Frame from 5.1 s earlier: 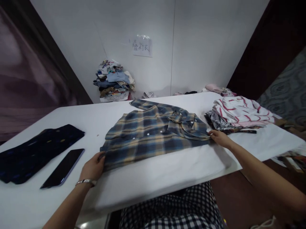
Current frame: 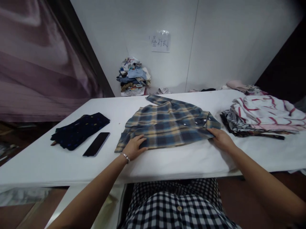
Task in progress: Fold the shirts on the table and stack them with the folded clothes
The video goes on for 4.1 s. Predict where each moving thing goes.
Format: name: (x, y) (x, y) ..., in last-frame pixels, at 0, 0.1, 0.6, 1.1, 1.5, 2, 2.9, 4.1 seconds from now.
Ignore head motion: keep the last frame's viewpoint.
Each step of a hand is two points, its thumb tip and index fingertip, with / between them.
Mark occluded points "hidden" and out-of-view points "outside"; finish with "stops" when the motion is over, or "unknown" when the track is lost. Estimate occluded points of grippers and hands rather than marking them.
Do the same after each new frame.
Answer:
blue and yellow plaid shirt: (166, 125) (165, 124) (162, 123) (162, 124) (163, 125) (163, 126) (162, 123) (169, 130)
left hand: (146, 146)/(146, 139) (148, 147)/(148, 142) (144, 139)/(145, 140) (146, 145)/(145, 143) (143, 149)/(143, 150) (158, 131)/(159, 129) (180, 134)/(179, 126) (129, 122)/(127, 122)
right hand: (212, 137)/(205, 130) (214, 134)/(207, 128) (214, 130)/(208, 124) (218, 135)/(215, 130) (229, 139)/(224, 138) (207, 134)/(203, 133) (206, 130)/(205, 129) (185, 133)/(185, 127)

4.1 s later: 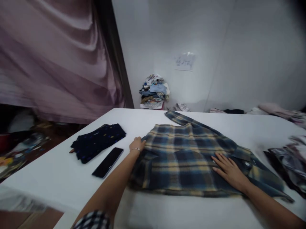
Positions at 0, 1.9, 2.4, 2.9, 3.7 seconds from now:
left hand: (146, 139)/(143, 139) (190, 147)/(184, 143) (183, 105)/(188, 105) unknown
right hand: (214, 169)/(211, 158) (220, 165)/(212, 158) (230, 144)/(226, 139) (238, 123)/(228, 120) (240, 112)/(236, 109)

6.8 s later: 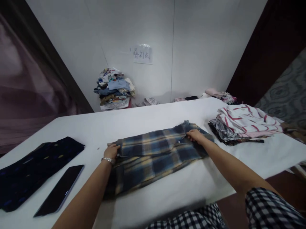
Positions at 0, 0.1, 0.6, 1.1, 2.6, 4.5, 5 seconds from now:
blue and yellow plaid shirt: (155, 156) (155, 154) (153, 155) (157, 153) (169, 150) (161, 152) (169, 150)
right hand: (187, 132)/(188, 135) (188, 130)/(188, 132) (187, 123)/(184, 123) (186, 124)/(186, 124) (165, 151)/(163, 144) (159, 148)/(160, 138) (146, 158)/(145, 147)

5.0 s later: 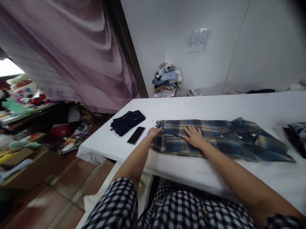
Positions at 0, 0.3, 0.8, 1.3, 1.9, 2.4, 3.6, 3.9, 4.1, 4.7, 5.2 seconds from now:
blue and yellow plaid shirt: (208, 139) (211, 139) (218, 139) (217, 138) (216, 139) (194, 138) (210, 137) (208, 138) (207, 138) stops
left hand: (162, 129)/(158, 131) (166, 128)/(164, 125) (183, 123)/(181, 122) (178, 128)/(174, 129) (179, 131)/(179, 132) (159, 132)/(159, 134) (185, 130)/(183, 129) (186, 128)/(183, 129) (186, 130)/(182, 128) stops
right hand: (184, 136)/(184, 129) (182, 139)/(183, 132) (205, 128)/(202, 124) (197, 130)/(197, 121) (186, 133)/(190, 126) (188, 139)/(189, 131) (211, 135)/(208, 131) (203, 142)/(208, 132) (204, 140)/(208, 126) (202, 144)/(205, 131) (210, 142)/(209, 141)

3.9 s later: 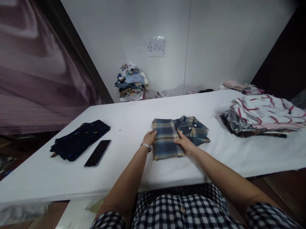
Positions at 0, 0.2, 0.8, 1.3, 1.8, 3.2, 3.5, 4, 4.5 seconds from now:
blue and yellow plaid shirt: (177, 136) (176, 136) (176, 137) (175, 137) (172, 141) (167, 143) stops
left hand: (157, 131)/(154, 132) (157, 133)/(153, 132) (159, 132)/(154, 131) (159, 134)/(154, 131) (152, 133)/(143, 128) (153, 155)/(151, 155) (149, 145)/(150, 143) (149, 137)/(150, 136) (154, 129)/(153, 133)
right hand: (173, 141)/(176, 130) (173, 139)/(175, 125) (173, 143)/(174, 130) (179, 140)/(178, 139) (188, 155)/(187, 154) (189, 156)/(183, 155) (189, 152)/(186, 141) (185, 140)/(184, 133) (181, 133)/(182, 132)

